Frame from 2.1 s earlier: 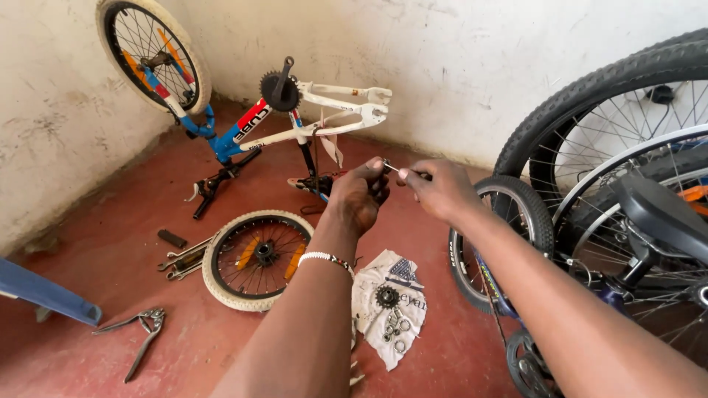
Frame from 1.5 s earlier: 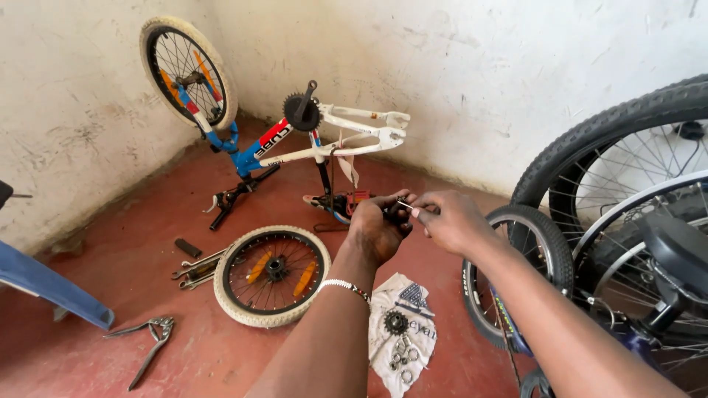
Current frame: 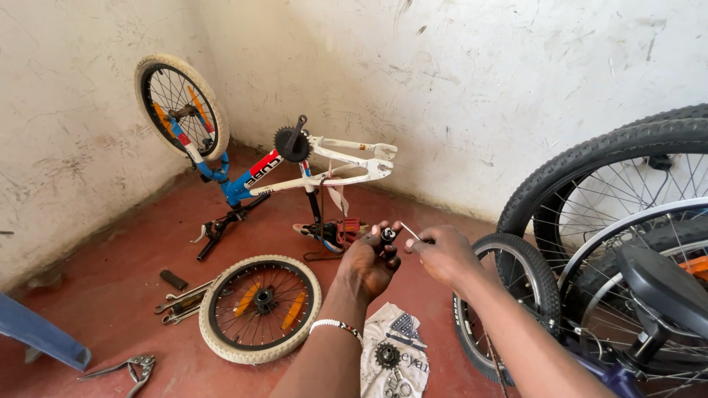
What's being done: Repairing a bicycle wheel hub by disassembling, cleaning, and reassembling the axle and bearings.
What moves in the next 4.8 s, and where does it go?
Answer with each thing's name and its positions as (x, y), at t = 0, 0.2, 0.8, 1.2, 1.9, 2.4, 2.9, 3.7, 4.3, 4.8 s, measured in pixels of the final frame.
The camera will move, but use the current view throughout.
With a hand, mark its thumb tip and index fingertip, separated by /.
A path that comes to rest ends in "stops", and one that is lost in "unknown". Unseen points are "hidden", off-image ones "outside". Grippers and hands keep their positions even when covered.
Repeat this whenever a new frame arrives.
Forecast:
small cylindrical metal hub part: (387, 235) (387, 235) (386, 235) (388, 231) (391, 239) (388, 243) (370, 237) (374, 242) stops
small red-handled screwdriver: (418, 239) (414, 244) (409, 246) (409, 248) (407, 248) (403, 254) (394, 250) (397, 257) stops
left hand: (371, 226)/(383, 222) (372, 228)/(383, 224) (371, 231)/(387, 222) (373, 230)/(386, 223) (375, 231)/(395, 225) (368, 232)/(388, 221) (355, 227)/(364, 228) (354, 228)/(373, 233) (361, 235)/(382, 232) (364, 236)/(379, 232)
right hand: (413, 249)/(413, 251) (412, 255)/(410, 256) (417, 249)/(410, 258) (413, 251)/(418, 249) (416, 244)/(410, 250) (407, 251)/(401, 259) (399, 248)/(393, 259) (400, 264)/(395, 265) (392, 256)/(392, 261) (388, 259)/(384, 264)

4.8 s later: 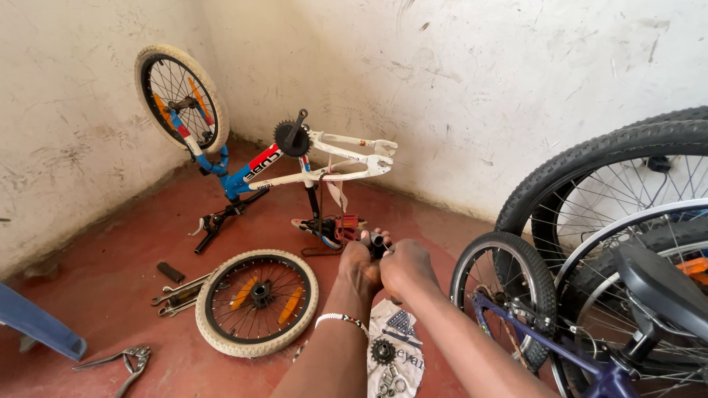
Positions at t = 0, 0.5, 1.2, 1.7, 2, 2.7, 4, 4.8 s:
small cylindrical metal hub part: (377, 242) (374, 241) (403, 228) stops
small red-handled screwdriver: (389, 253) (392, 253) (432, 230) (431, 229) (429, 229) (431, 227) (423, 224) (418, 218)
left hand: (362, 233)/(377, 229) (355, 233)/(371, 227) (394, 222)/(398, 219) (394, 226)/(397, 220) (397, 228)/(397, 221) (395, 224)/(392, 223) (394, 232)/(392, 228) (400, 230)/(397, 224)
right hand: (386, 256)/(382, 261) (395, 256)/(391, 266) (409, 235)/(413, 228) (410, 239)/(410, 226) (410, 238)/(407, 225) (413, 232)/(409, 222) (410, 230)/(408, 247) (415, 220)/(410, 244)

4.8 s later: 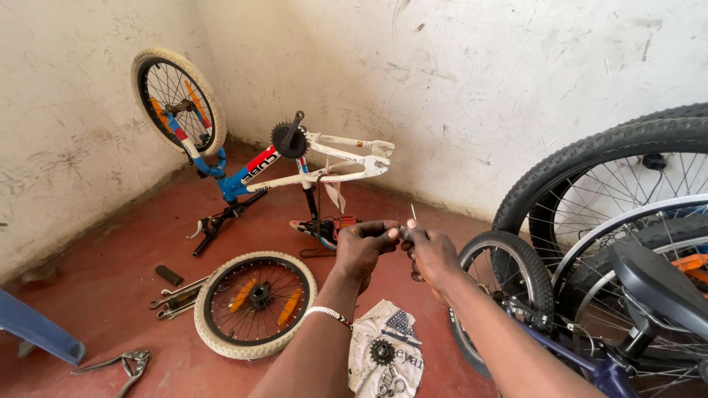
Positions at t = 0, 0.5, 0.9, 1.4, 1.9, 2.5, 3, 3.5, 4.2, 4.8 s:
small red-handled screwdriver: (415, 220) (412, 215) (409, 219) (409, 223) (404, 221) (406, 218) (404, 234) (413, 227) (418, 213) (420, 212)
left hand: (398, 232)/(394, 226) (388, 219)/(388, 220) (391, 224)/(387, 227) (384, 222)/(381, 225) (384, 224)/(378, 227) (391, 223)/(386, 224) (391, 215)/(397, 211) (394, 225)/(399, 222) (402, 220)/(402, 213) (402, 220)/(403, 215)
right hand: (412, 222)/(407, 246) (414, 217)/(405, 238) (409, 221)/(401, 239) (396, 237)/(402, 226) (394, 233)/(398, 235) (405, 222)/(396, 243) (403, 216)/(399, 226) (398, 229)/(400, 235) (405, 218)/(402, 228) (403, 218)/(403, 230)

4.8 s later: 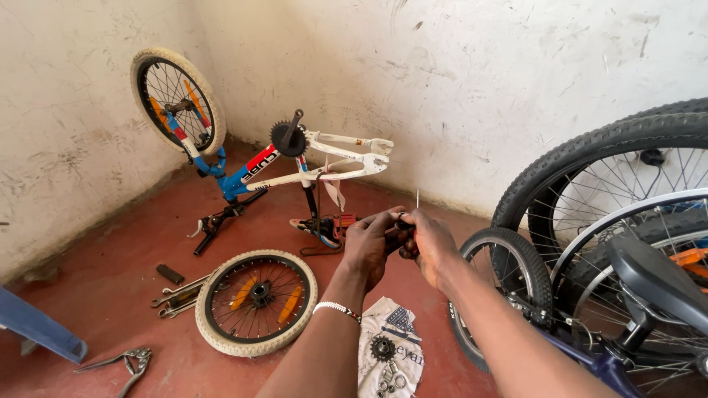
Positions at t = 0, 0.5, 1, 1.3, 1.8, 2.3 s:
small cylindrical metal hub part: (403, 223) (402, 219) (388, 218) (385, 217) (392, 228) (390, 238)
small red-handled screwdriver: (418, 207) (423, 211) (409, 220) (413, 221) (413, 221) (409, 225)
left hand: (400, 215)/(401, 210) (398, 216)/(404, 206) (381, 212)/(394, 205) (371, 210)/(387, 210) (383, 207)/(396, 226) (387, 211)/(391, 235)
right hand: (401, 214)/(402, 225) (399, 214)/(404, 222) (414, 221)/(406, 233) (415, 225)/(412, 230) (399, 231)/(402, 222) (395, 233)/(403, 236)

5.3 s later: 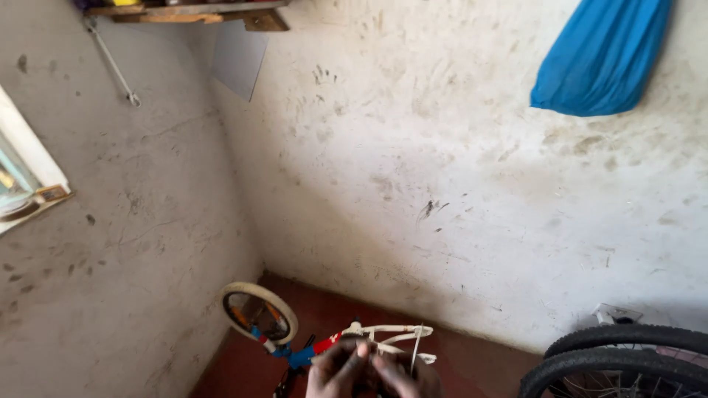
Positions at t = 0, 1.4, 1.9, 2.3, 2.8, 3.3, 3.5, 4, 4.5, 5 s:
small red-handled screwdriver: (415, 355) hidden hidden hidden (398, 199) (412, 241) (417, 254) (425, 293) (443, 358) outside
red grease jar: hidden hidden hidden hidden (350, 188) (377, 238) (386, 266) (389, 307) outside outside
left hand: (365, 348)/(373, 346) (330, 94)/(330, 89) unknown
right hand: (384, 363)/(383, 359) (374, 91)/(377, 107) unknown

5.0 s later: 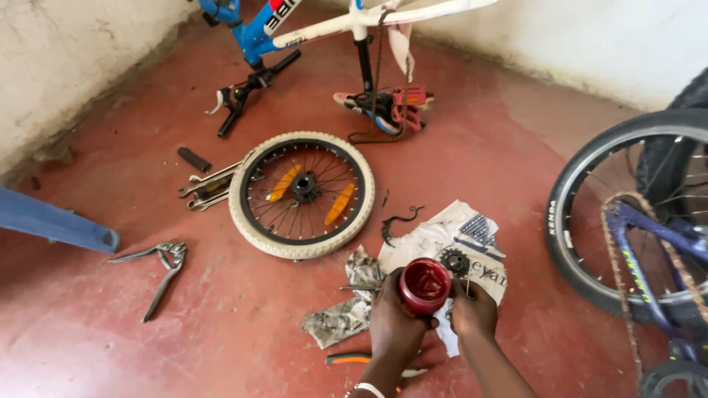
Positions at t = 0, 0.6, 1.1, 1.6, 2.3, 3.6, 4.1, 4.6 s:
small red-handled screwdriver: (467, 290) (442, 284) (436, 272) hidden hidden (421, 327) stops
red grease jar: (425, 286) (401, 295) (407, 304) (405, 298) stops
orange-handled pliers: (371, 366) (371, 366) (371, 366) (371, 366) (371, 366) (342, 348) (335, 326) (220, 290)
dirty crumpled rag: (345, 304) (345, 304) (345, 304) (349, 285) (342, 283) (340, 291) (323, 305) (323, 305)
metal axle with brake arm: (370, 290) (370, 290) (370, 290) (370, 290) (373, 298) (349, 312) stops
left hand: (432, 320)/(407, 270) (410, 320)/(384, 278) (414, 328)/(387, 286) (359, 320)/(335, 294) (313, 285)/(324, 291) (333, 311)/(329, 304) (305, 282)/(321, 292) (242, 275)/(264, 273)
right hand: (457, 275)/(451, 284) (427, 287)/(425, 273) (432, 285)/(429, 273) (441, 310)/(445, 314) (375, 270)/(369, 273) (374, 345)/(373, 333) (377, 299)/(393, 305) (294, 282)/(294, 276)

